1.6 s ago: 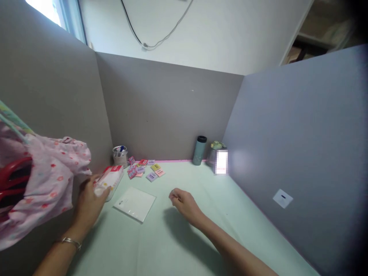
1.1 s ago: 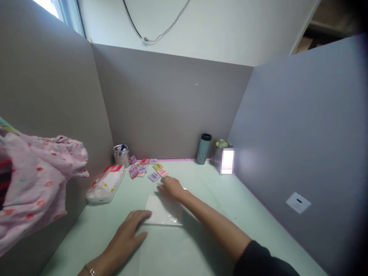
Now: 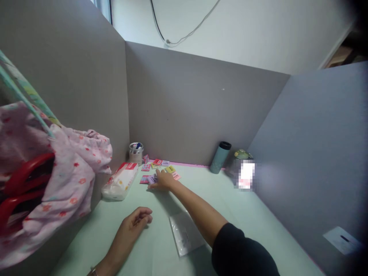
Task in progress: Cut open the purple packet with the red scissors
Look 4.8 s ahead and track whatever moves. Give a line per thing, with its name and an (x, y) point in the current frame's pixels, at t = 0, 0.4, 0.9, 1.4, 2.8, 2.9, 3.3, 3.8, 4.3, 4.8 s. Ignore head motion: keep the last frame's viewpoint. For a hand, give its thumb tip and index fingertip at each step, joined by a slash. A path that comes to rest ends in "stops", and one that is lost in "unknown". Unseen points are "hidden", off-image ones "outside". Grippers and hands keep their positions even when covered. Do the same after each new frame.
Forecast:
purple packet: (166, 163) (166, 163) (166, 163) hidden (164, 159) (165, 161) (169, 168) (176, 179) (202, 224) (211, 275)
purple packet: (153, 179) (153, 201) (157, 207) (157, 207) (157, 207) (157, 207) (157, 207) (161, 210) (155, 231) (159, 258)
yellow packet: hidden (153, 165) (153, 165) (152, 167) (144, 219) (144, 219) (143, 217) hidden hidden hidden
yellow packet: (170, 169) (170, 169) (170, 169) (170, 169) (170, 169) (170, 169) (172, 174) (173, 180) (193, 219) (196, 271)
red packet: (158, 162) (158, 162) (158, 162) (158, 162) (158, 162) (158, 162) (158, 162) (158, 162) (158, 162) (158, 249)
pink packet: hidden (151, 208) (155, 215) (155, 215) (155, 215) (155, 215) (155, 215) hidden hidden hidden
left hand: (151, 216)/(152, 214) (146, 216)/(145, 205) (147, 225)/(152, 215) (148, 227)/(155, 215) (143, 223)/(146, 205) (143, 223)/(146, 204) (147, 215)/(145, 201) (160, 214)/(163, 203) (159, 235)/(161, 225) (157, 265)/(170, 240)
right hand: (153, 184)/(156, 176) (154, 212)/(157, 196) (142, 182)/(145, 178) (154, 168)/(154, 164) (163, 163)/(165, 161) unknown

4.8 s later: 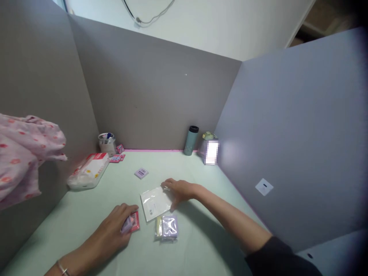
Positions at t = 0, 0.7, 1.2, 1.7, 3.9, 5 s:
red-handled scissors: outside outside outside hidden (121, 193) (190, 188)
purple packet: (170, 227) (170, 227) (170, 227) (161, 215) (172, 203) (174, 202)
purple packet: (128, 225) (126, 238) (125, 239) (127, 206) hidden (129, 206)
yellow packet: (159, 227) (159, 227) (159, 227) (151, 214) (157, 219) (157, 219)
red packet: (135, 222) (137, 233) (137, 233) (133, 204) (129, 204) (137, 200)
white paper pack in clear wrap: (156, 202) (118, 188) (98, 195) stops
silver craft knife: hidden hidden (158, 195) hidden hidden (181, 194)
left hand: (126, 230)/(139, 211) (123, 245)/(141, 221) (120, 247)/(140, 221) (127, 213)/(135, 196) (95, 216)/(88, 200) (130, 209)/(136, 196)
right hand: (172, 211)/(161, 186) (119, 182)/(133, 181) (155, 209)/(155, 200) (163, 228)/(161, 215) (176, 198)/(171, 201) (184, 188)/(181, 179)

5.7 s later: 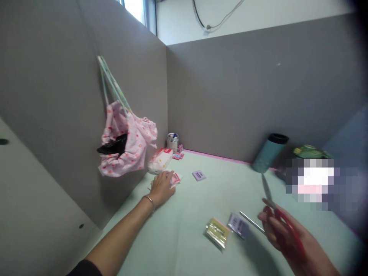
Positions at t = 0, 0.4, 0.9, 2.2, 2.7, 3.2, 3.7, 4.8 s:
red-handled scissors: (280, 219) (277, 219) (263, 219) (266, 216) (260, 218) (240, 233) (233, 236) (237, 234)
purple packet: (238, 225) (238, 225) (238, 225) (238, 225) (235, 228) (218, 228) (212, 234) (223, 239)
purple packet: (176, 187) (166, 179) stops
purple packet: (199, 176) (199, 176) (171, 170) hidden (166, 178) stops
white paper pack in clear wrap: (156, 184) (161, 183) (167, 182) stops
left hand: (174, 183)/(173, 175) (193, 176)/(192, 167) (174, 171)/(173, 163) (171, 183)/(172, 173) (233, 233)/(236, 221) (222, 230)/(213, 225) (210, 217)/(207, 227) (216, 228)/(212, 226)
right hand: (265, 214)/(262, 202) (264, 212)/(262, 201) (265, 226)/(259, 211) (271, 225)/(265, 219) (266, 228)/(261, 222) (226, 242)/(229, 222) (222, 244)/(223, 225) (226, 240)/(229, 224)

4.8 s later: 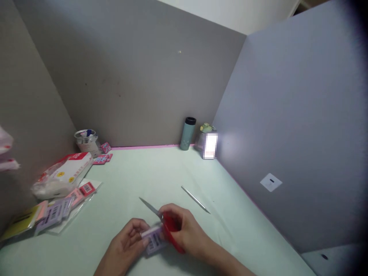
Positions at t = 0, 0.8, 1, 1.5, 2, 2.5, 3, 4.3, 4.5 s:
red-handled scissors: (166, 225) (167, 230) (168, 227) (167, 216) (175, 211) (172, 218) (171, 221) (170, 230) (168, 237)
purple packet: (154, 239) (150, 250) (152, 243) (151, 237) (157, 221) (154, 231) (152, 233) (133, 233) (133, 232)
silver craft knife: (195, 199) (195, 199) (195, 199) (195, 199) outside (138, 195) stops
left hand: (146, 233)/(146, 230) (138, 228)/(137, 242) (142, 230)/(144, 234) (138, 243)/(151, 235) outside/(142, 268) (139, 229)/(142, 225) (139, 229)/(138, 236) (137, 226)/(139, 223) (138, 229)/(139, 227)
right hand: (155, 241)/(159, 218) (153, 257)/(157, 224) (154, 252)/(159, 220) (157, 237)/(162, 204) (165, 222)/(167, 201) (158, 233)/(164, 207) (156, 237)/(163, 210) (159, 271)/(155, 214) outside/(152, 225)

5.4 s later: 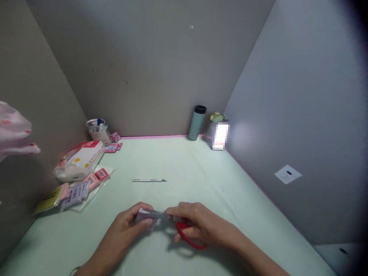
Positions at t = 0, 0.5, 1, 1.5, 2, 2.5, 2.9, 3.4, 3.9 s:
red-handled scissors: (177, 225) (176, 229) (175, 230) (174, 232) (175, 215) (172, 217) (178, 212) (173, 219) (170, 223)
purple packet: (145, 219) (150, 222) (151, 226) (151, 227) (157, 224) (163, 224) (166, 222) (163, 227) (159, 226)
left hand: (154, 218)/(154, 218) (157, 224)/(158, 221) (160, 228)/(161, 227) (163, 230)/(164, 230) (164, 225)/(163, 226) (155, 221)/(161, 222) (156, 227)/(164, 227) (158, 223)/(158, 227) (156, 227)/(161, 222)
right hand: (171, 244)/(161, 223) (167, 249)/(158, 225) (165, 252)/(158, 225) (164, 251)/(160, 234) (164, 241)/(163, 205) (168, 225)/(163, 208) (170, 222)/(168, 203) (171, 225)/(164, 208) (175, 228)/(160, 209)

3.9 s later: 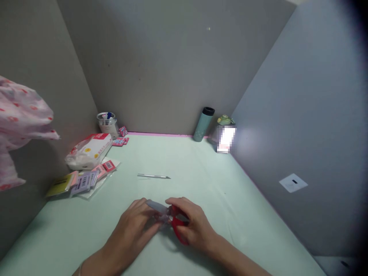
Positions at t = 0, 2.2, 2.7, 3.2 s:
red-handled scissors: (174, 218) hidden hidden (189, 202)
purple packet: (163, 219) (185, 201) (183, 207) (182, 212)
left hand: (160, 220)/(165, 216) (177, 192)/(180, 190) (189, 201)/(181, 198) (185, 196)/(181, 195)

